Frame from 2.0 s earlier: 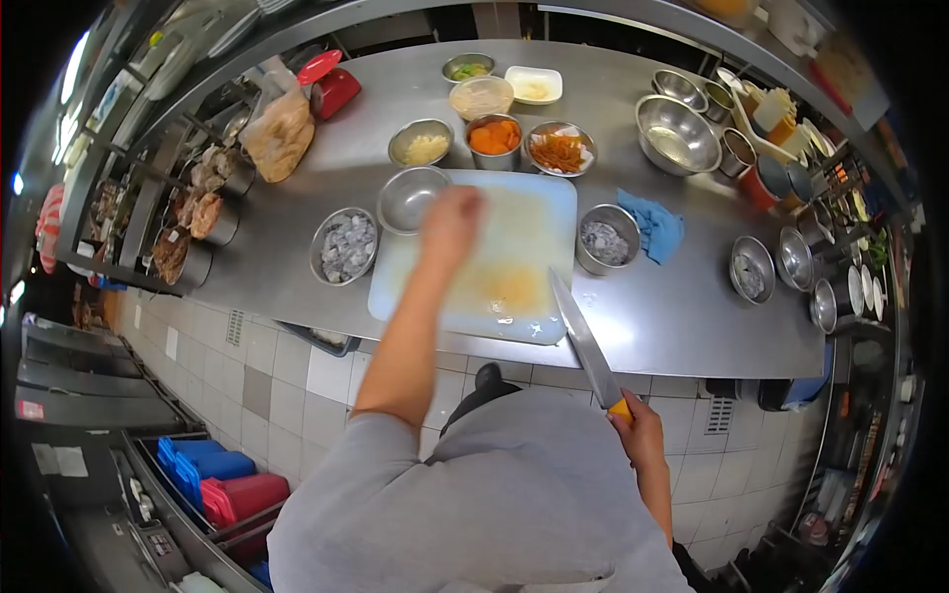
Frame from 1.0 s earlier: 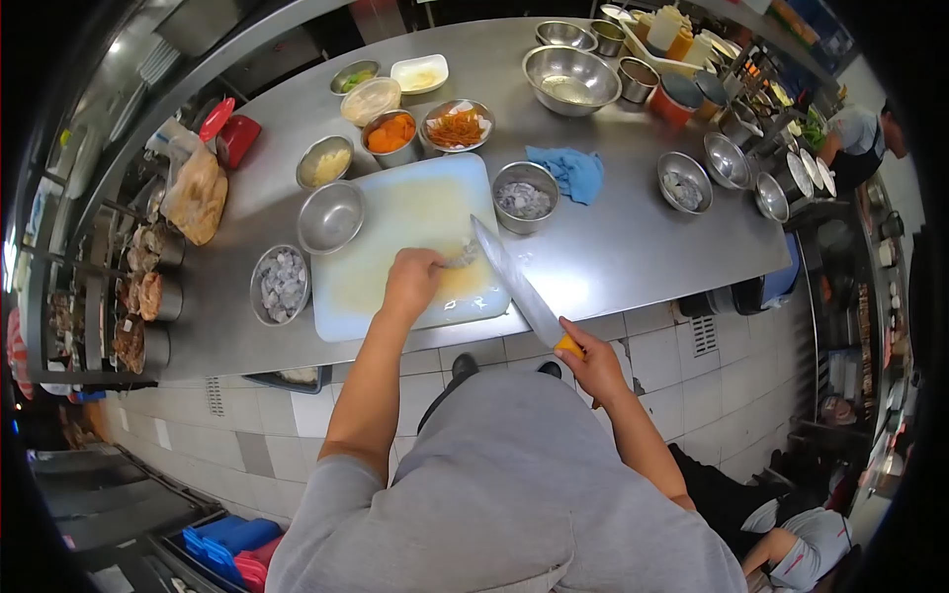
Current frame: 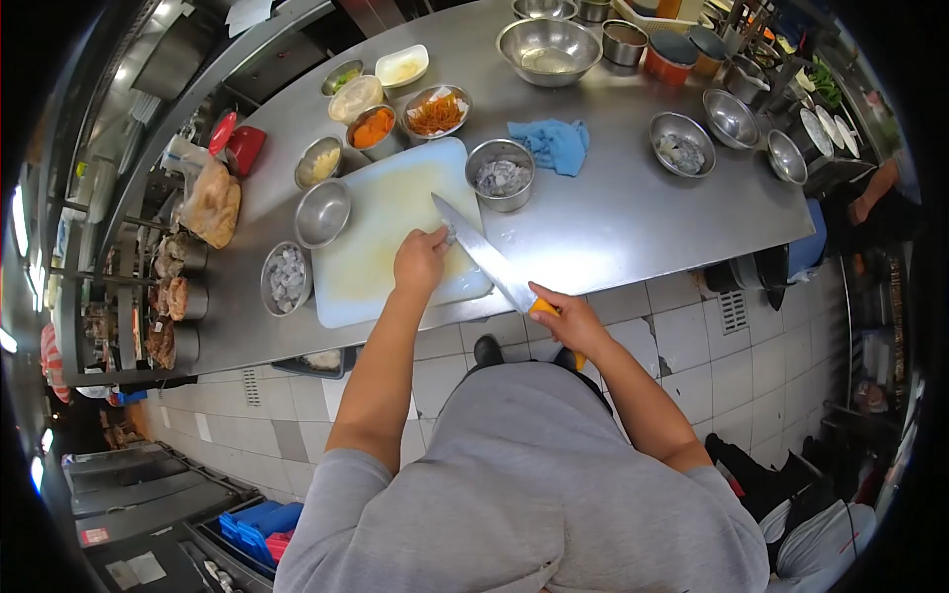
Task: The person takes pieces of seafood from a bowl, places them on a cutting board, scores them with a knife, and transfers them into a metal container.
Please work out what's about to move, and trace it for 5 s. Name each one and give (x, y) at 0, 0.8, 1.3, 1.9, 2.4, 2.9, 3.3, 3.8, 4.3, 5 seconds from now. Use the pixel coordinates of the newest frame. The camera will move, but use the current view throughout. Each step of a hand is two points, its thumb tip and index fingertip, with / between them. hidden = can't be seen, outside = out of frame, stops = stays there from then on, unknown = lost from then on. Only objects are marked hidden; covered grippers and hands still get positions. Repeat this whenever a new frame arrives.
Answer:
large knife with yellow handle: (503, 276) (521, 299) (532, 318) (536, 320) (556, 311) (584, 292) (554, 305) (536, 307) (539, 311) (547, 312)
raw peeled shrimp: (449, 237) (444, 239) (442, 244) (438, 246) (442, 236) (443, 243) (445, 239) (440, 247) stops
left hand: (444, 244)/(444, 227) (441, 248)/(434, 232) (443, 251)/(430, 237) (420, 241)/(411, 227) (457, 264)/(454, 245) (452, 279)/(450, 274) (443, 247)/(442, 250) (434, 226)/(432, 225) (442, 233)/(439, 225) (327, 198)/(325, 192)
right hand: (532, 312)/(529, 280) (553, 336)/(546, 305) (575, 359)/(566, 324) (584, 362)/(576, 327) (605, 350)/(595, 314) (621, 336)/(619, 300) (600, 344)/(591, 309) (586, 339)/(571, 310) (587, 347)/(575, 318) (593, 357)/(586, 327)

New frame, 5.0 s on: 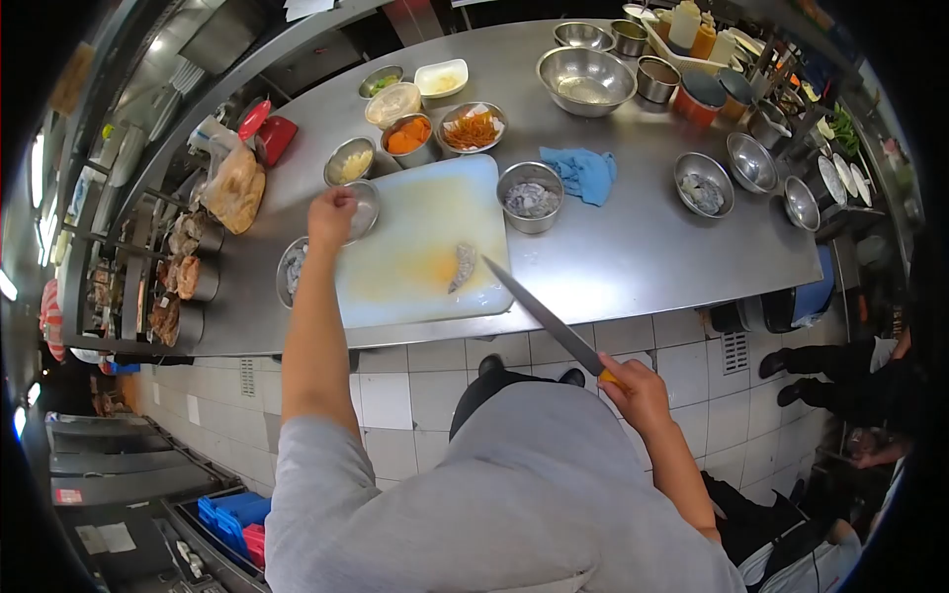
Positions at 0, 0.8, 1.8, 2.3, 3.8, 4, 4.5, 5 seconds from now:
large knife with yellow handle: (564, 335) (536, 319) (635, 262) (603, 244) (514, 290) (515, 294) (505, 276) (512, 298)
raw peeled shrimp: (466, 264) (466, 264) (520, 188) hidden hidden hidden hidden hidden
left hand: (358, 198)/(356, 192) (418, 248)/(415, 251) (515, 191)/(517, 169) (426, 202)/(421, 188) (438, 267)/(429, 252) (459, 260)/(452, 248) (459, 264)/(460, 246) (459, 265)/(460, 250)
right hand: (603, 382)/(600, 353) (547, 387)/(558, 356) (639, 317)/(653, 286) (612, 303)/(626, 271) (541, 337)/(548, 304) (543, 334)/(547, 304) (530, 314)/(533, 285) (540, 337)/(539, 308)

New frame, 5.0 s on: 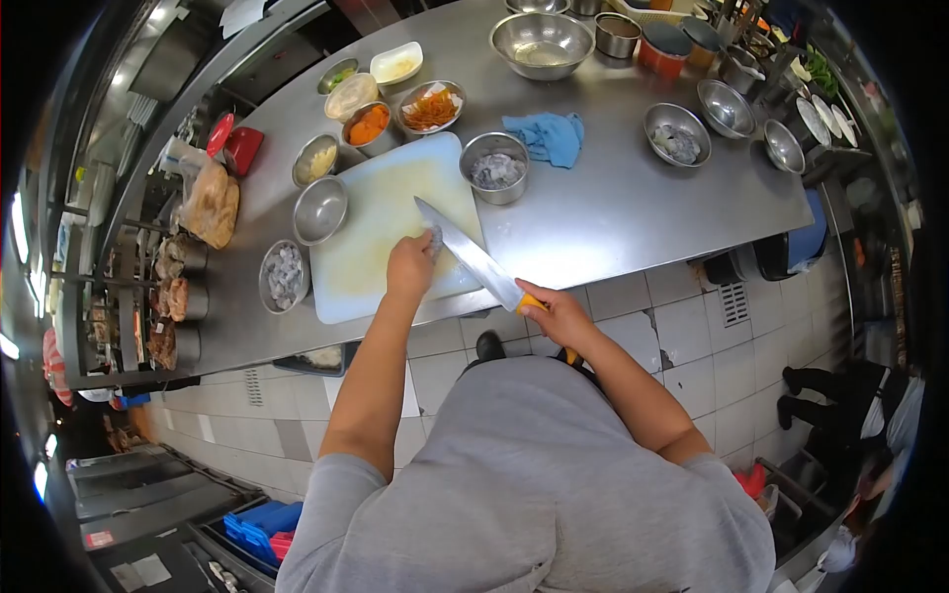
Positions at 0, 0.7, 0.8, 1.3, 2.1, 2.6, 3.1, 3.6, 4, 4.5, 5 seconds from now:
large knife with yellow handle: (488, 271) (497, 292) (500, 295) (513, 310) (518, 311) (516, 312) (527, 300) (560, 300) (568, 295) (605, 309) (615, 317)
raw peeled shrimp: (436, 239) (432, 242) (432, 244) (430, 245) (425, 247) (422, 250) (422, 250) (419, 248) (431, 237) (472, 173) hidden
left hand: (431, 246)/(431, 230) (429, 248)/(426, 235) (428, 248)/(423, 236) (426, 246)/(417, 240) (412, 242)/(409, 244) (391, 239)/(397, 240) (316, 192)/(313, 191) (415, 263)/(403, 262) (430, 236)/(435, 218) (475, 176)/(476, 161) (503, 153)/(505, 146)
right hand: (521, 308)/(517, 278) (538, 331)/(530, 303) (541, 331)/(532, 302) (560, 350)/(550, 322) (567, 350)/(557, 319) (567, 350)/(556, 318) (572, 347)/(570, 312) (574, 365)/(592, 331) (581, 362)/(600, 330) (604, 380)/(628, 357) (610, 388)/(636, 366)

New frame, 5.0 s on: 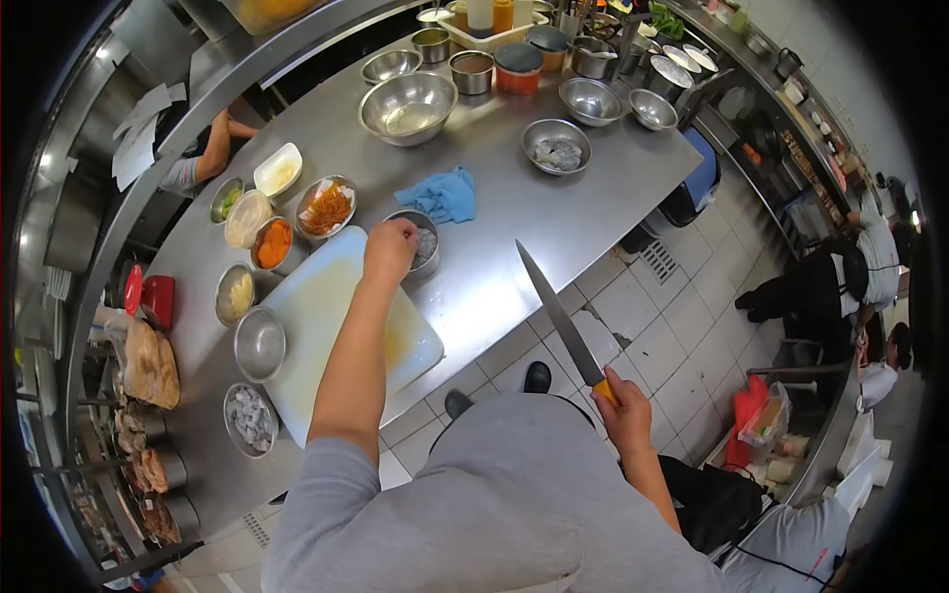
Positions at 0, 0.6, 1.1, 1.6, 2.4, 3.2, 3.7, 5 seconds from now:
large knife with yellow handle: (569, 334) (572, 332) (498, 308) (448, 344) (434, 320) (435, 337) (449, 347) (487, 364)
raw peeled shrimp: hidden hidden (235, 410) (351, 344) (376, 315) (376, 311) (376, 321) (368, 322)
left hand: (412, 231)/(411, 224) (232, 332)/(216, 324) (243, 408)/(236, 409) (358, 353)/(357, 335) (378, 326)/(372, 312) (375, 319)/(369, 305) (373, 325)/(366, 311) (358, 322)/(352, 315)
right hand: (594, 393)/(607, 365) (595, 377)/(604, 352) (543, 357)/(546, 328) (494, 370)/(486, 340) (467, 342)/(460, 315) (475, 362)/(462, 335) (493, 372)/(480, 348) (544, 384)/(527, 357)

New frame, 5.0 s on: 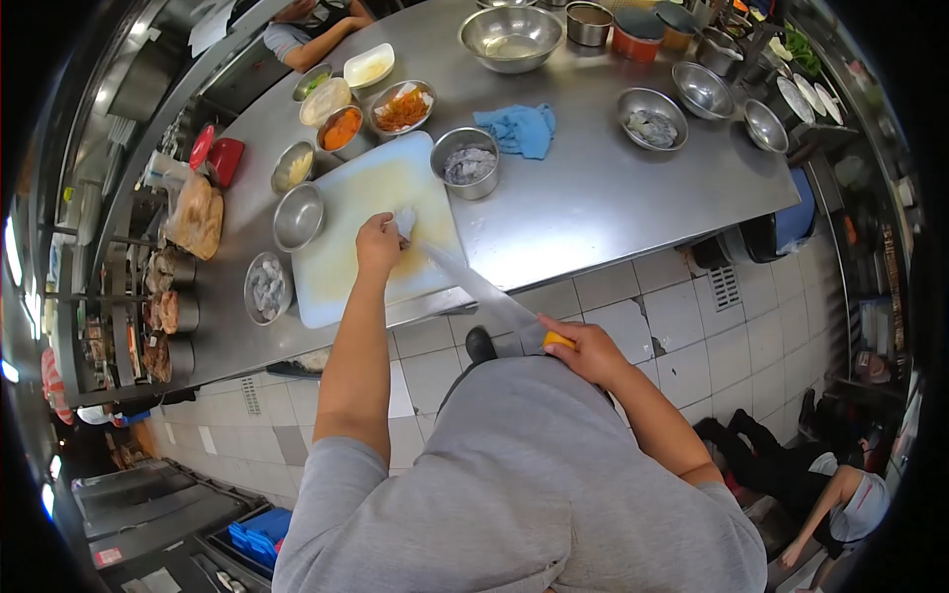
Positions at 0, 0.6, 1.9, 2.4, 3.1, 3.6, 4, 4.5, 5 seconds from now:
large knife with yellow handle: (498, 302) (500, 288) (578, 284) (583, 298) (502, 271) (474, 286) (475, 286) (468, 258) (459, 253)
raw peeled shrimp: (405, 224) (408, 222) (475, 159) hidden hidden hidden hidden hidden hidden
raw peeled shrimp: hidden hidden hidden hidden (255, 286) (326, 266) (397, 235) (409, 225) (410, 224)
left hand: (395, 221)/(392, 213) (409, 231)/(398, 229) (463, 157)/(464, 156) (351, 185)/(346, 176) (260, 289)/(250, 282) (329, 268)/(326, 241) (379, 226)/(373, 208) (406, 235)/(404, 216) (406, 236)/(405, 217)
right hand: (546, 346)/(540, 312) (544, 333)/(540, 299) (598, 349)/(612, 314) (590, 347)/(606, 319) (528, 326)/(533, 291) (515, 331)/(516, 298) (516, 328)/(519, 292) (500, 300)/(504, 275) (488, 292)/(490, 262)

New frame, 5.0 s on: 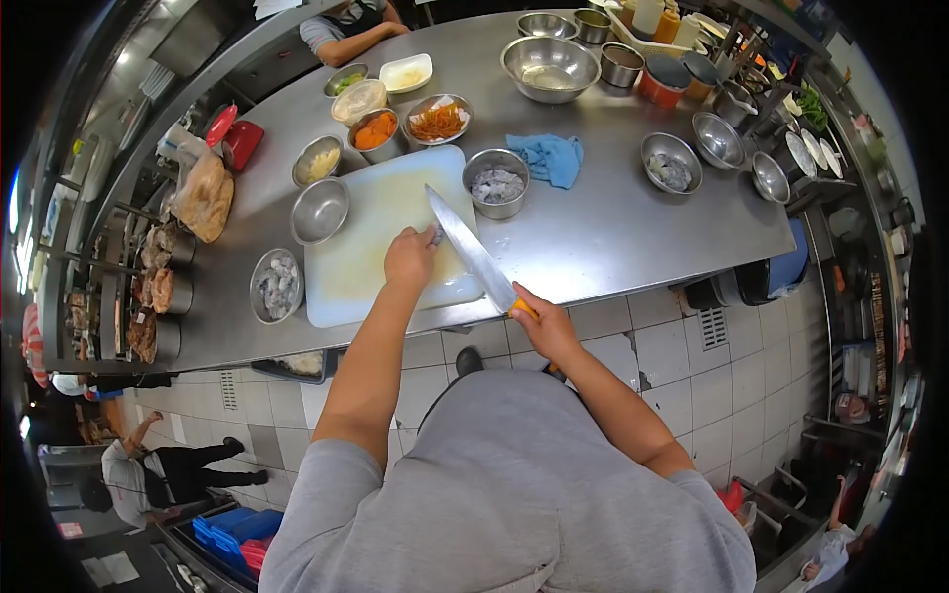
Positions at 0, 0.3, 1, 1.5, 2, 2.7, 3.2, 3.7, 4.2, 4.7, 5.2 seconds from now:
large knife with yellow handle: (486, 268) (483, 265) (487, 278) (494, 298) (510, 316) (522, 318) (515, 310) (512, 312) (497, 317) (492, 327) (486, 330)
raw peeled shrimp: (437, 234) (437, 235) (437, 238) (432, 247) (430, 250) (426, 252) stops
left hand: (432, 246)/(433, 227) (432, 245)/(432, 225) (435, 245)/(432, 229) (432, 252)/(423, 238) (432, 250)/(423, 244) (410, 244)/(410, 241) (411, 244)/(405, 249) (398, 248)/(401, 253) (395, 259)/(398, 264) (404, 259)/(400, 260) (392, 276)/(392, 276)
right hand: (511, 309)/(514, 281) (509, 302)/(512, 276) (517, 314)/(515, 288) (528, 335)/(522, 305) (548, 349)/(540, 320) (569, 357)/(559, 326) (561, 344)/(550, 315) (559, 348)/(550, 317) (545, 367)/(539, 334) (529, 376)/(528, 343) (522, 382)/(520, 351)

